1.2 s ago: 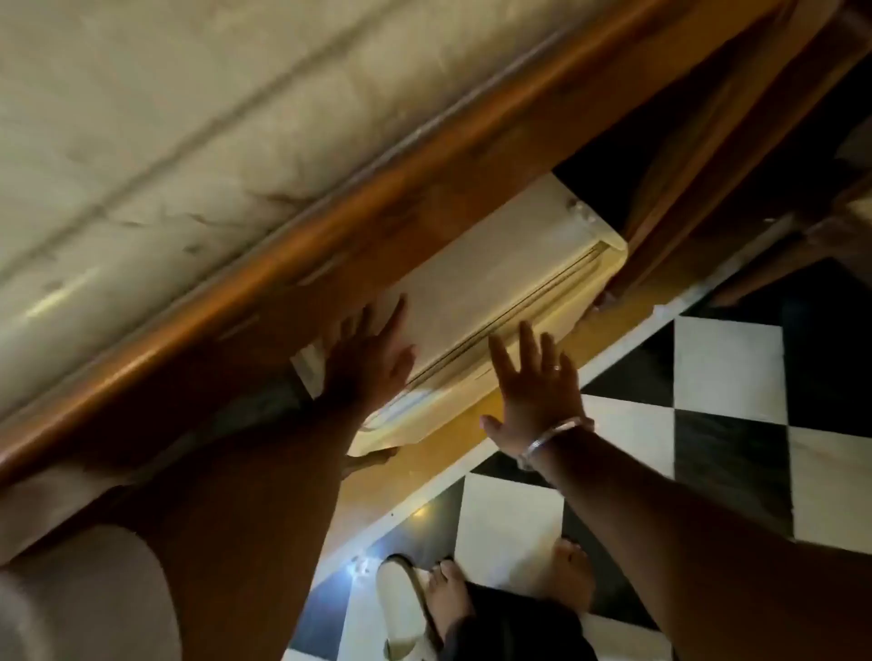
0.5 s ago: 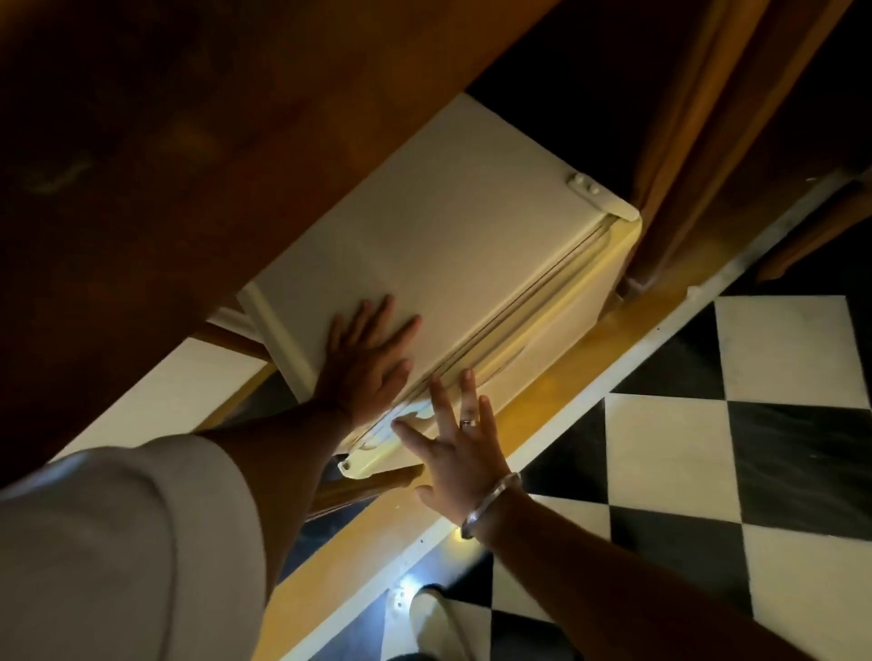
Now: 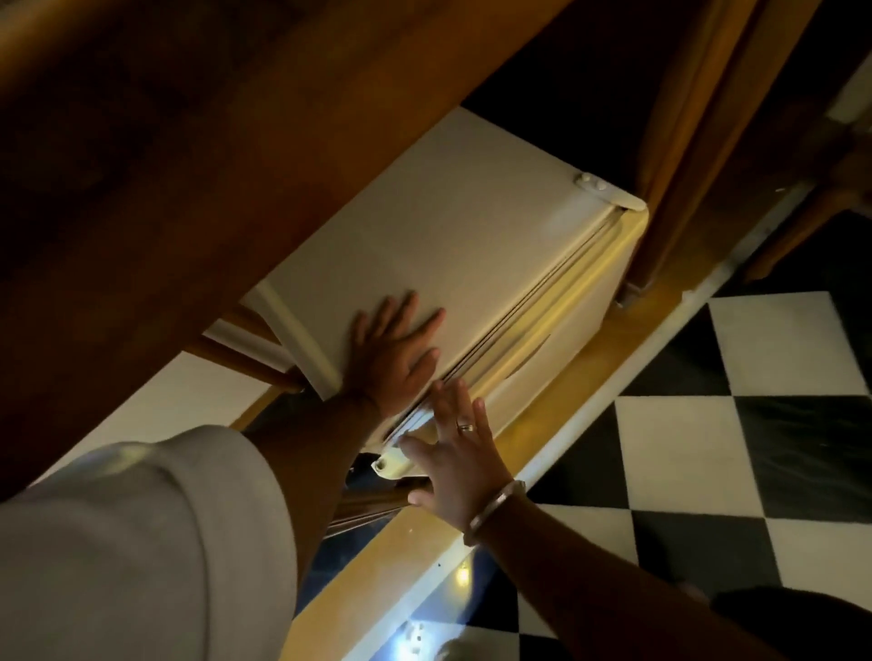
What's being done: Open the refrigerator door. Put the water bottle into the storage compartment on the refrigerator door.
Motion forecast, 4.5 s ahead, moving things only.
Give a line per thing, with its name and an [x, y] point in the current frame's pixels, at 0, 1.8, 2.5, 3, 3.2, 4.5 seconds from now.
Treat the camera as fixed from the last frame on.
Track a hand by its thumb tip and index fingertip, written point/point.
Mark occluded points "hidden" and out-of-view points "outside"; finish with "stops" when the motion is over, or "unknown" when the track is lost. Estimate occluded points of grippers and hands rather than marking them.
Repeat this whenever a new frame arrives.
white mini-fridge door: [520, 348] [780, 354] stops
left hand: [434, 353]/[437, 313] [524, 301]/[538, 252] stops
right hand: [415, 502]/[404, 438] [676, 405]/[690, 398] [624, 348]/[635, 319] [600, 358]/[644, 333] [601, 356]/[641, 334] [453, 366]/[458, 348]

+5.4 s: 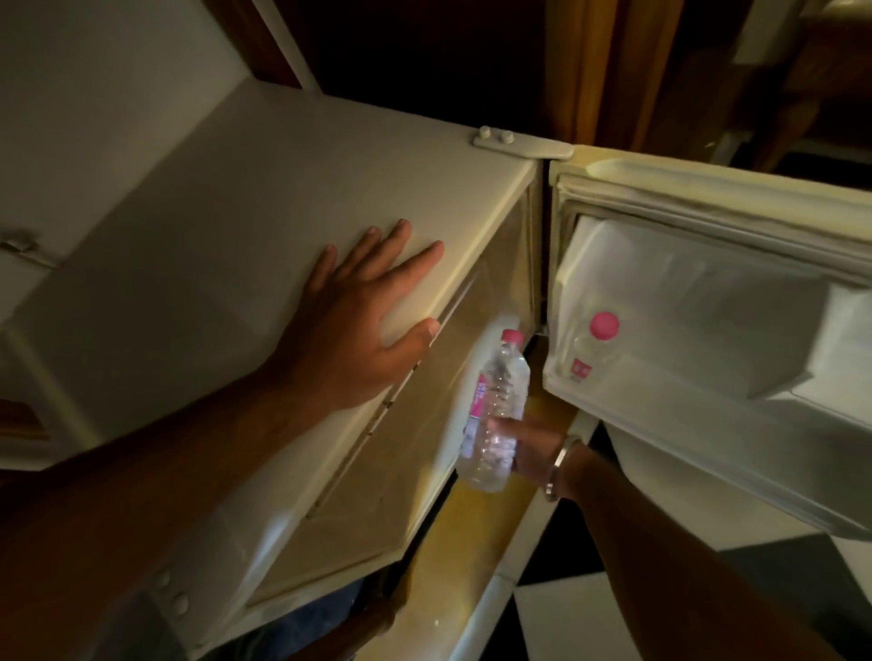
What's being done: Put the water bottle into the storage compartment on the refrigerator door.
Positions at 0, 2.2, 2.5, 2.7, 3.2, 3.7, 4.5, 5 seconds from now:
clear water bottle with pink cap: [495, 412] [674, 362] stops
clear water bottle with pink cap: hidden hidden hidden [491, 441] [659, 453] [733, 431] [714, 389] [726, 379]
left hand: [432, 322]/[438, 241] [430, 321]/[438, 239] [428, 322]/[434, 242] [511, 337]/[523, 249] [445, 327]/[452, 246] [434, 324]/[437, 244] stops

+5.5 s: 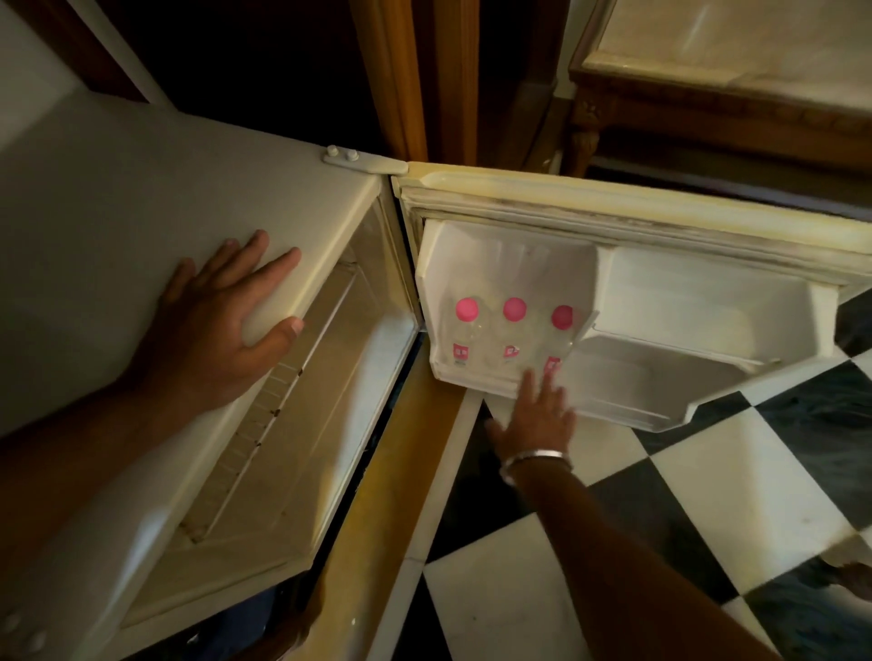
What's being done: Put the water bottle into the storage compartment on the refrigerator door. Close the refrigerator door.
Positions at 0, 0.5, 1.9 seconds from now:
white mini-fridge door: [627, 293] [656, 274] [335, 373]
left hand: [296, 320]/[295, 252] [294, 323]/[291, 259] [352, 549]/[286, 487]
right hand: [491, 418]/[534, 366] [547, 272]/[556, 183] [385, 438]/[362, 323]

